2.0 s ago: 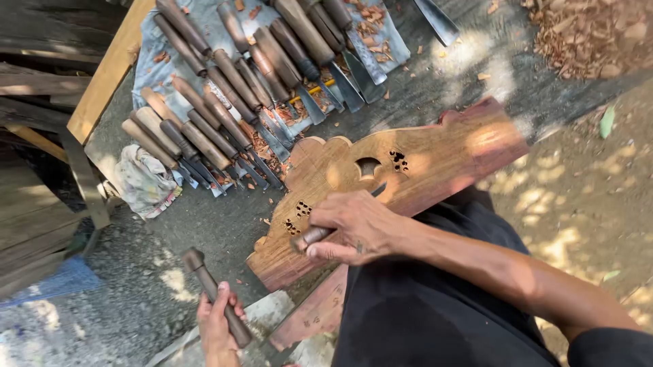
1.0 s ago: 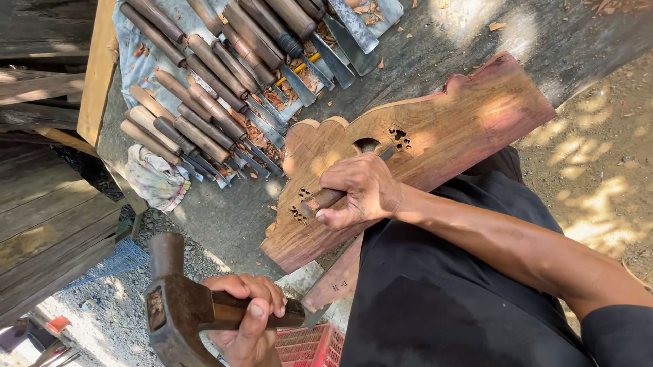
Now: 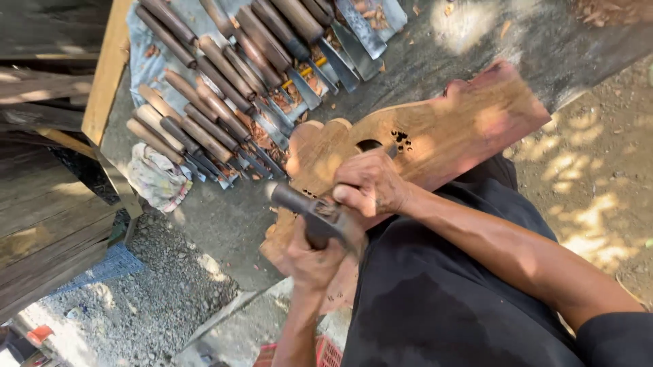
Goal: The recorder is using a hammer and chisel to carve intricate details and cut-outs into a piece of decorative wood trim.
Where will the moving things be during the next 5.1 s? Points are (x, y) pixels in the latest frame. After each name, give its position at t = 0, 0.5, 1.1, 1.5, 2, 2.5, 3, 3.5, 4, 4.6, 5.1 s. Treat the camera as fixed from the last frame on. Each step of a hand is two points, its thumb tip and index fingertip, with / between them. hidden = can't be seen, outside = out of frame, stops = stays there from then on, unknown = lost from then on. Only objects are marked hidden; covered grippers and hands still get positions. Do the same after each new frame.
claw hammer: (321, 222) (269, 243) (271, 253) (263, 254) (203, 318) (212, 335) (303, 242) (265, 238) (289, 240) (256, 278) (256, 280)
wooden-handled chisel: (357, 177) (423, 107) (352, 191) (354, 190) (359, 185) (358, 180) (358, 183) (520, 44) (431, 121) (346, 194) (345, 191)
left hand: (305, 239)/(286, 242) (294, 248)/(288, 239) (303, 251)/(290, 267) (297, 252)/(286, 261) (278, 269)/(255, 279) (251, 281)/(248, 294) (321, 254)/(313, 241) (291, 250)/(286, 241) (315, 254)/(309, 257) (300, 266)/(284, 273) (307, 266)/(289, 275)
right hand: (342, 196)/(352, 189) (383, 147)/(376, 159) (328, 197)/(348, 203) (329, 195)/(353, 203) (340, 178)/(357, 191) (342, 169)/(350, 186) (345, 170)/(353, 185) (545, 20)/(502, 74) (420, 101)/(424, 53) (328, 242)/(341, 212) (329, 232)/(346, 206)

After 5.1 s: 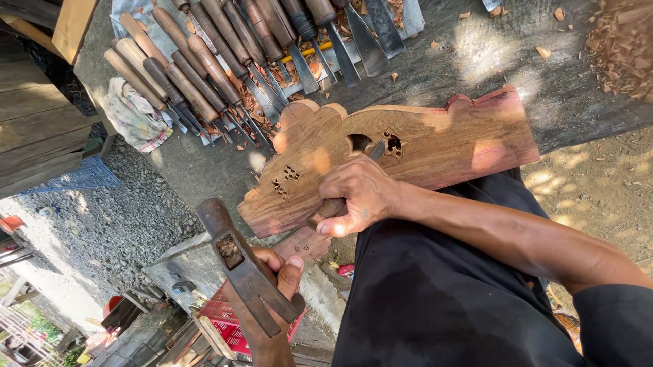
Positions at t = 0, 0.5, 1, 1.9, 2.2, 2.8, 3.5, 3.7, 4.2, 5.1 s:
claw hammer: (243, 267) (296, 233) (184, 349) (214, 301) (211, 299) (204, 300) (168, 330) (173, 335) (320, 242) (319, 226)
wooden-handled chisel: (349, 187) (350, 191) (359, 201) (339, 192) (342, 189) (346, 186) (346, 186) (350, 193) (358, 192) (368, 190)
left hand: (297, 260)/(277, 266) (323, 250)/(306, 244) (251, 280)/(234, 294) (281, 267)/(259, 271) (279, 266)/(256, 269) (275, 266)/(252, 270) (249, 286)/(227, 294) (246, 290)/(226, 302) (319, 255)/(308, 248) (328, 235)/(322, 221)
right hand: (326, 228)/(346, 201) (335, 180)/(354, 192) (335, 207)/(352, 211) (317, 191)/(333, 200) (319, 183)/(336, 195) (325, 181)/(343, 192) (335, 177)/(350, 189) (335, 194)/(355, 199) (340, 191)/(354, 196) (357, 173)/(360, 185)

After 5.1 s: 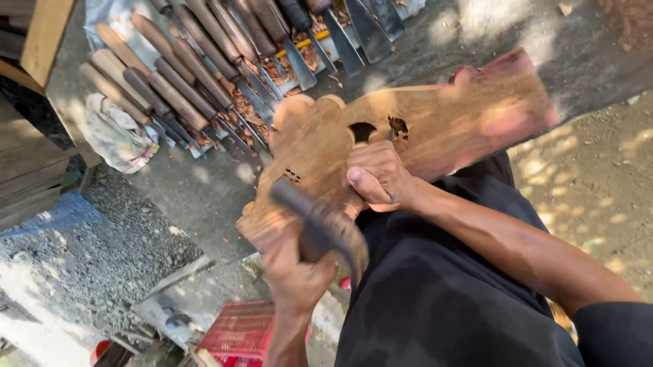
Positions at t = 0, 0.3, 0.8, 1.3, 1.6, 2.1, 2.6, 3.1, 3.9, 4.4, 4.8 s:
claw hammer: (318, 230) (328, 219) (258, 264) (260, 268) (259, 268) (285, 284) (348, 220) (258, 288) (253, 322) (225, 290) (254, 298)
wooden-handled chisel: (365, 186) (377, 179) (356, 194) (362, 185) (363, 183) (369, 182) (378, 175) (364, 185) (367, 177) (363, 214) (364, 189)
left hand: (328, 239)/(321, 225) (330, 231)/(321, 216) (300, 248)/(285, 252) (306, 246)/(288, 253) (307, 248)/(288, 255) (326, 265)/(314, 253) (337, 239)/(335, 232) (306, 255)/(290, 267) (311, 264)/(306, 274) (288, 257)/(265, 266) (305, 262)/(283, 270)
right hand: (352, 168)/(356, 181) (378, 154)/(378, 164) (335, 200)/(353, 201) (335, 187)/(362, 192) (338, 181)/(364, 191) (354, 166)/(373, 179) (358, 173)/(363, 164) (337, 192)/(363, 198) (346, 169)/(366, 185) (341, 216)/(361, 224) (343, 177)/(368, 193)

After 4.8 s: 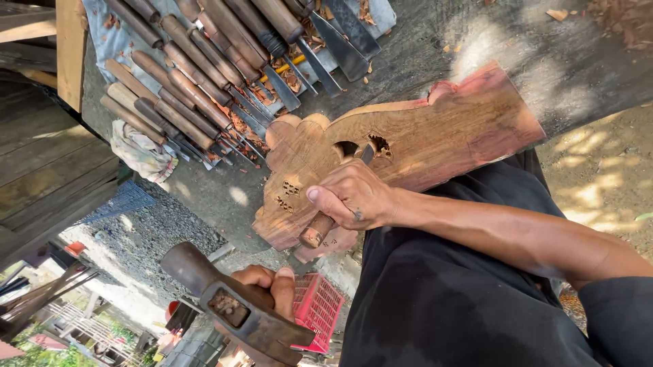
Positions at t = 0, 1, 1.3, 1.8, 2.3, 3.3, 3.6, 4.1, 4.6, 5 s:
claw hammer: (237, 308) (286, 296) (286, 315) (283, 335) (294, 307) (297, 284) (282, 294) (298, 321) (234, 300) (308, 257)
wooden-handled chisel: (337, 200) (344, 208) (342, 207) (343, 206) (346, 213) (352, 200) (344, 205) (348, 208) (332, 217) (342, 207)
left hand: (285, 272)/(263, 281) (303, 269)/(296, 290) (312, 278)/(310, 285) (326, 275)/(313, 282) (312, 269)/(306, 288) (328, 272)/(312, 271) (304, 269)/(297, 285) (325, 266)/(308, 270) (269, 271)/(259, 285) (303, 263)/(290, 262)
right hand: (314, 191)/(342, 202) (321, 207)/(349, 210) (319, 204)/(348, 207) (322, 200)/(349, 203) (324, 218)/(350, 215) (330, 199)/(357, 208) (322, 204)/(350, 209) (328, 195)/(354, 203) (314, 211)/(338, 218) (326, 191)/(338, 208)

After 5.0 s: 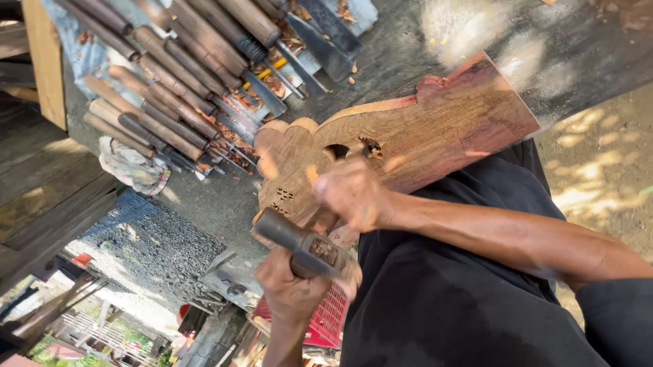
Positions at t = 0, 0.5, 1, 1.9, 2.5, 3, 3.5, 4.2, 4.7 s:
claw hammer: (308, 253) (288, 249) (291, 266) (321, 248) (259, 296) (274, 301) (273, 308) (259, 348) (296, 334)
wooden-handled chisel: (339, 200) (375, 87) (335, 206) (320, 197) (336, 197) (336, 198) (336, 203) (335, 199) (328, 194)
left hand: (303, 260)/(291, 259) (309, 252)/(295, 249) (314, 274)/(302, 274) (332, 260)/(314, 250) (287, 279)/(277, 277) (299, 276)/(290, 293) (298, 279)/(286, 296) (295, 299)/(283, 319) (327, 311)/(316, 309)
right hand: (321, 185)/(335, 202) (378, 68)/(363, 108) (314, 220)/(338, 215) (292, 193)/(320, 200) (310, 199)/(334, 198) (314, 208)/(343, 202) (313, 218)/(343, 207) (312, 205)/(344, 198) (303, 197)/(335, 192)

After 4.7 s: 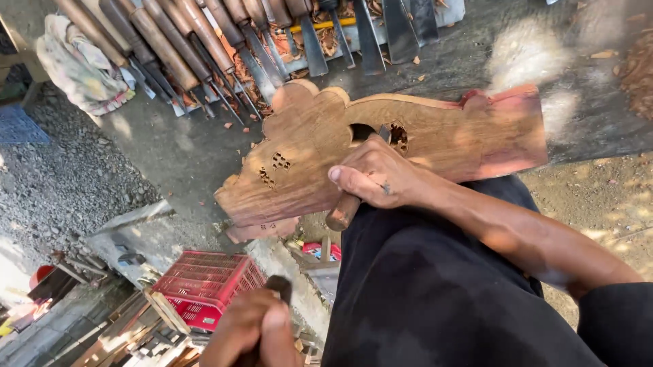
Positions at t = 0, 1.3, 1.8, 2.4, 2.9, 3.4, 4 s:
claw hammer: (267, 311) (280, 210) (289, 200) (329, 299) outside (375, 244) (314, 249)
wooden-handled chisel: (360, 181) (421, 147) (381, 252) (393, 216) (392, 209) (402, 194) (542, 80)
left hand: (306, 296)/(297, 291) (301, 210)/(284, 210) (313, 205)/(289, 213) (366, 287)/(361, 296) (381, 346)/(379, 359) (398, 267)/(380, 263) (338, 252)/(327, 253)
right hand: (336, 174)/(364, 182) (398, 156)/(388, 135) (364, 288)/(356, 250) (375, 251)/(399, 231) (367, 222)/(391, 229) (377, 195)/(403, 201) (503, 115)/(557, 82)

